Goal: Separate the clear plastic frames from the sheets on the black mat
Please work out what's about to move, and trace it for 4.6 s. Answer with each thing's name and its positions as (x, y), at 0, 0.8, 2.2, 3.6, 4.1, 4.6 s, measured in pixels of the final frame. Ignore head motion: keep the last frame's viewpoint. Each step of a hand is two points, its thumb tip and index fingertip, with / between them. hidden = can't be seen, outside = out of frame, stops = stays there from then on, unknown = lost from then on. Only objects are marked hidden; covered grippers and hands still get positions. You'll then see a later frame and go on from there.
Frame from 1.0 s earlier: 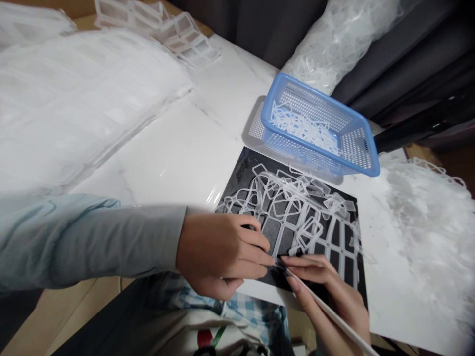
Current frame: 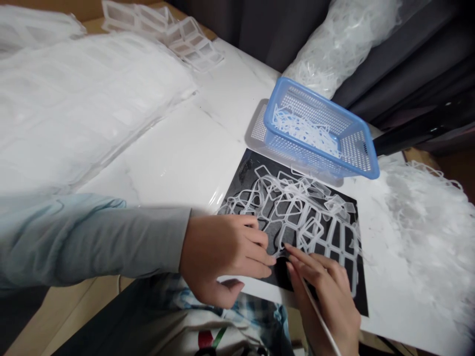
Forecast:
white-handled craft knife: (316, 311) hidden (327, 287) (327, 288) (330, 293) (329, 293)
left hand: (239, 279)/(261, 288) (242, 277)/(264, 288) (256, 244)/(269, 241) (253, 248)/(266, 248) (253, 247)/(267, 242) (252, 248)/(266, 242)

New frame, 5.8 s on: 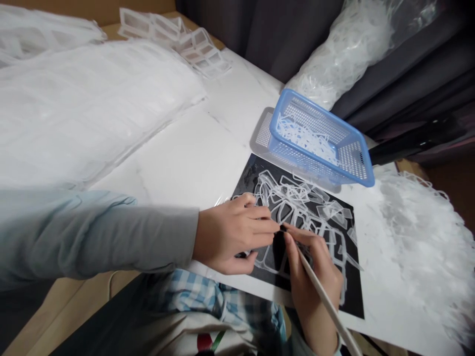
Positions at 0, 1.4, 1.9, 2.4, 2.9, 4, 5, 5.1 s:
white-handled craft knife: (320, 290) (402, 298) (327, 316) (305, 326) (328, 311) (424, 301) (338, 297) (339, 298)
clear plastic sheet of frames: (295, 240) (295, 249) (295, 242) (295, 242) (295, 242) (293, 251) (290, 254) (290, 254)
left hand: (257, 249)/(268, 246) (255, 252)/(268, 248) (253, 277)/(280, 272) (252, 276)/(277, 273) (246, 276)/(270, 283) (243, 292)/(262, 291) (259, 282)/(286, 257) (259, 282)/(286, 257)
right hand: (289, 239)/(287, 239) (365, 259)/(366, 247) (298, 283)/(296, 285) (289, 292)/(281, 280) (307, 272)/(304, 261) (387, 255)/(389, 251) (299, 260)/(295, 254) (298, 258)/(294, 254)

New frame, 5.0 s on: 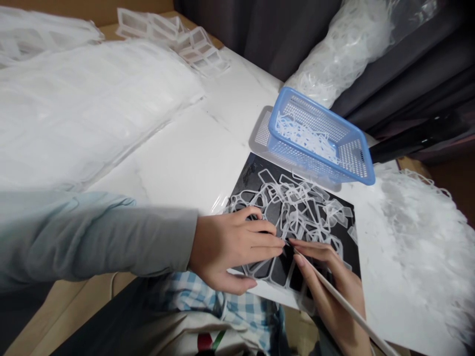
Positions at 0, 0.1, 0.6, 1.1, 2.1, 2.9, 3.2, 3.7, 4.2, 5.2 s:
white-handled craft knife: (338, 297) (339, 297) (327, 302) (318, 300) (344, 298) (345, 303) (343, 298) (329, 301) (338, 306) (339, 307)
left hand: (259, 282)/(286, 256) (258, 282)/(285, 257) (255, 280)/(284, 257) (253, 280)/(285, 256) (254, 279)/(286, 259) (271, 253)/(282, 250) (287, 241)/(278, 232) (282, 234)/(279, 238) stops
right hand: (299, 259)/(295, 253) (297, 258)/(294, 253) (292, 258)/(289, 258) (293, 256)/(289, 254) (295, 255)/(294, 255) (302, 256)/(298, 252) (300, 253)/(296, 249) (291, 252)/(289, 246) (301, 253)/(297, 248) (299, 255)/(297, 257)

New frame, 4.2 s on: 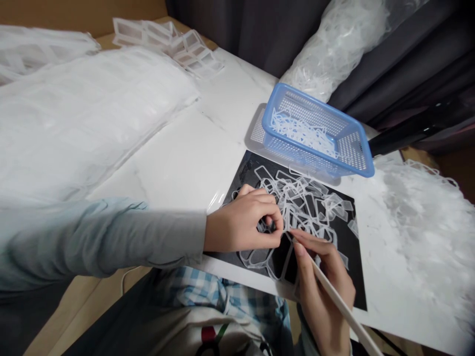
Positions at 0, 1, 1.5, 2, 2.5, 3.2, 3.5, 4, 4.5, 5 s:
white-handled craft knife: (334, 297) (335, 297) (334, 296) (322, 298) (375, 293) (393, 301) (354, 303) (341, 303) (311, 304) (367, 294)
left hand: (278, 231)/(276, 234) (277, 230)/(274, 234) (276, 230)/(274, 234) (278, 230)/(275, 235) (273, 234)/(271, 238) (270, 234)/(268, 236) (275, 235)/(275, 236) (273, 242)/(278, 246) stops
right hand: (298, 247)/(294, 242) (296, 249)/(294, 251) (294, 246)/(292, 247) (289, 245)/(288, 243) (343, 238)/(345, 234) (353, 245)/(349, 249) (303, 255)/(303, 258) (294, 255)/(293, 256) (290, 258)/(286, 255) (334, 237)/(333, 234)

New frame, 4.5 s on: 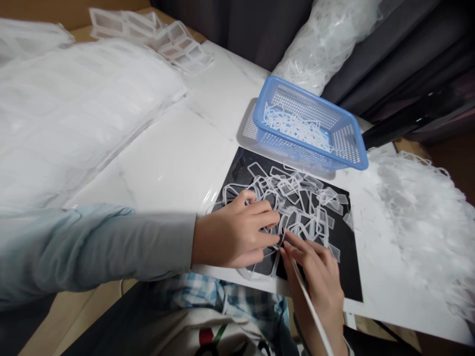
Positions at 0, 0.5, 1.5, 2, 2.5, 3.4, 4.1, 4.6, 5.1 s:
white-handled craft knife: (308, 301) (363, 288) (365, 312) (322, 323) (301, 331) (306, 326) (343, 319) (327, 326) (319, 324)
left hand: (266, 239)/(275, 241) (265, 241)/(276, 241) (259, 286)/(265, 291) (259, 278)/(255, 282) (258, 273)/(256, 276) (257, 276)/(260, 278) (256, 277)/(267, 279) stops
right hand: (286, 255)/(282, 253) (330, 232)/(329, 229) (323, 271)/(321, 269) (293, 293)/(292, 301) (285, 298)/(276, 296) (287, 282)/(279, 271) (305, 275)/(305, 283) (297, 282)/(294, 299) (292, 282)/(289, 296)

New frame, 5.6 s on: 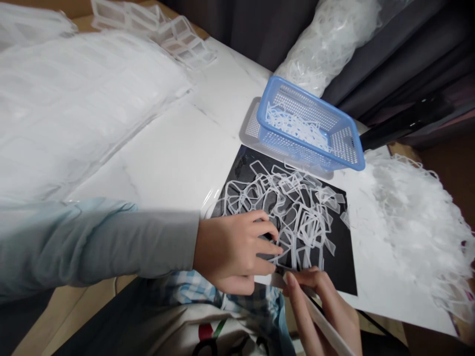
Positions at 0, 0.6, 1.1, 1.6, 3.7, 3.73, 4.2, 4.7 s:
white-handled craft knife: (316, 316) (307, 315) (375, 304) (414, 297) hidden hidden (345, 295) (327, 296)
left hand: (260, 272)/(269, 272) (260, 272)/(267, 274) (260, 271)/(270, 272) (253, 269)/(254, 274) (255, 279)/(251, 283) (258, 277)/(256, 279) (261, 251)/(286, 248) (262, 252)/(284, 250)
right hand: (293, 281)/(292, 295) (288, 282)/(282, 286) (350, 266)/(349, 253) (381, 254)/(390, 239) unknown

